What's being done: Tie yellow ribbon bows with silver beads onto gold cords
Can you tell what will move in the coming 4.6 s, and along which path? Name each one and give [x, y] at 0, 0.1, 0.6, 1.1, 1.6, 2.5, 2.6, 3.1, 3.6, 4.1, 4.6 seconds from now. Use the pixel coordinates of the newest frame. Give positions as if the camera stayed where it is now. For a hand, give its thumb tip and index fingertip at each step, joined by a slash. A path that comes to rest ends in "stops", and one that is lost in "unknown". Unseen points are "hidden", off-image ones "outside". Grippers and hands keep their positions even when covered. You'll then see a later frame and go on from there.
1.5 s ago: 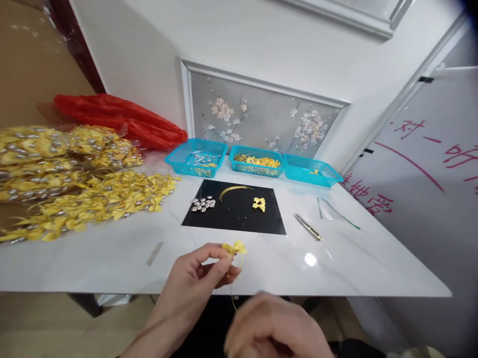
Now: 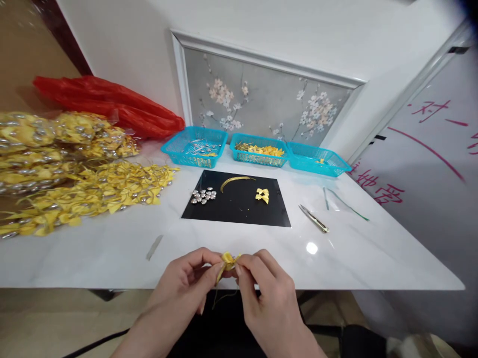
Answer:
left hand: [227, 258]/[227, 272] [225, 257]/[224, 270] [226, 264]/[230, 275] [231, 263]/[227, 284] [227, 257]/[225, 268] [223, 258]/[223, 274] [227, 264]/[228, 277] [221, 261]/[223, 274] [225, 265]/[229, 278] [224, 274]/[237, 284] [228, 267]/[229, 282]
right hand: [245, 267]/[231, 273] [245, 267]/[230, 272] [239, 271]/[235, 282] [249, 268]/[232, 271] [253, 276]/[235, 280] [237, 265]/[225, 277] [237, 265]/[227, 276] [246, 270]/[227, 273] [240, 267]/[227, 278] [233, 267]/[221, 270] [242, 253]/[243, 263]

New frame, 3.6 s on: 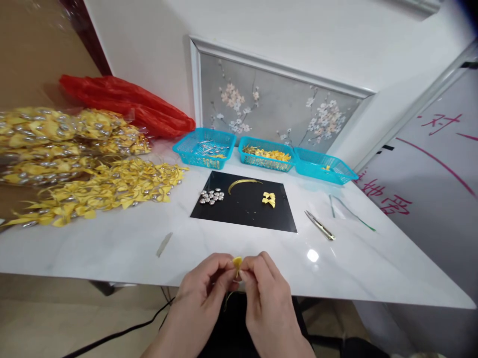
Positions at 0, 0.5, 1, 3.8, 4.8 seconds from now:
yellow ribbon bow with silver bead and gold loop: [238, 264] [240, 265] [241, 266] [249, 251] [264, 251]
metal thread snips: [320, 226] [320, 226] [320, 226] [320, 226] [307, 241]
left hand: [235, 264]/[238, 277] [233, 273]/[246, 283] [238, 266]/[239, 281] [244, 247]/[241, 253] [254, 254]/[258, 251]
right hand: [250, 267]/[237, 277] [244, 266]/[232, 268] [254, 253]/[254, 263] [371, 257]/[361, 250] [319, 246]/[303, 240]

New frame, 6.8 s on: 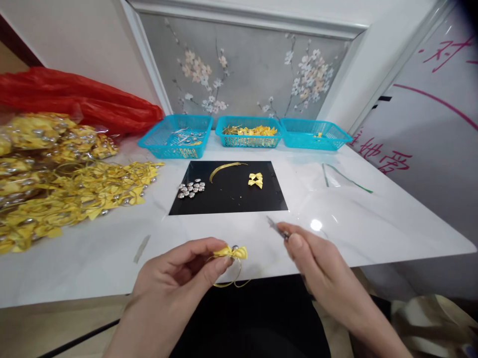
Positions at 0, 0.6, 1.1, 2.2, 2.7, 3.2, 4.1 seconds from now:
yellow ribbon bow with silver bead and gold loop: [232, 253] [238, 253] [234, 257] [229, 258] [227, 247] [227, 253] [211, 272]
metal thread snips: [282, 233] [312, 206] stops
left hand: [228, 255]/[221, 246] [233, 247]/[230, 237] [229, 259]/[232, 245] [224, 263]/[232, 274] [221, 250]/[227, 254] [219, 259]/[224, 260] [215, 286]/[222, 266]
right hand: [290, 231]/[274, 225] [274, 231]/[266, 227] [245, 254]/[243, 273] [247, 258]/[238, 274] [243, 269]/[234, 252] [261, 241]/[250, 235] [232, 257]/[216, 238]

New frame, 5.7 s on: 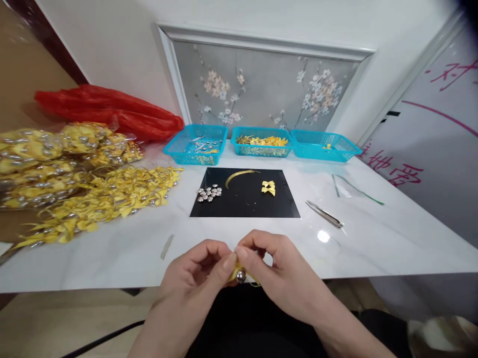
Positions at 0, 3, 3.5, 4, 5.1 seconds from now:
thin yellow thread with needle: hidden [247, 275] [256, 274] [258, 276] hidden
left hand: [237, 253]/[234, 267] [228, 290]/[238, 301] unknown
right hand: [238, 247]/[238, 266] [273, 264]/[222, 291] [290, 274]/[248, 284] [289, 277]/[244, 288] [282, 267]/[244, 272]

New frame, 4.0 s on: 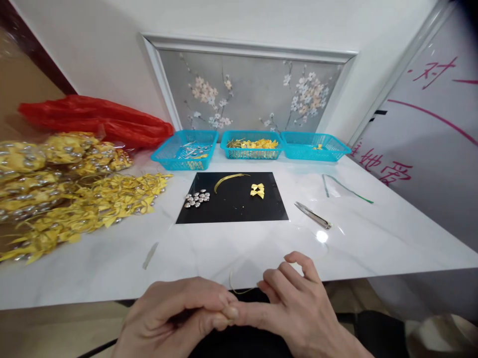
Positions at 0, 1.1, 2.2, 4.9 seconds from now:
yellow ribbon bow: [257, 194] [257, 194] [252, 199] [219, 240]
thin yellow thread with needle: [235, 287] hidden [248, 282] [237, 268]
left hand: [225, 301]/[234, 313] [230, 283]/[227, 300] [198, 249]/[205, 248] [157, 261]/[183, 257]
right hand: [269, 287]/[218, 301] [262, 276]/[223, 283] [249, 198]/[252, 194] [233, 273]/[239, 281]

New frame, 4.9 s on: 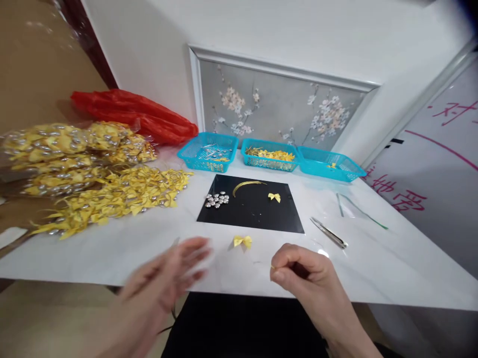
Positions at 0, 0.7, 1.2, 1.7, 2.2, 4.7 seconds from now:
thin yellow thread with needle: [272, 266] [267, 255] [257, 286] [262, 293] [257, 286] hidden
left hand: [194, 249]/[212, 249] [263, 267]/[258, 279] [250, 265]/[249, 275] [268, 297]/[269, 319] [253, 282]/[243, 296] [237, 228]/[238, 228]
right hand: [268, 270]/[273, 279] [272, 262]/[276, 272] [268, 283]/[259, 300] [275, 280]/[264, 300] [275, 279]/[260, 293] [445, 271]/[441, 290]

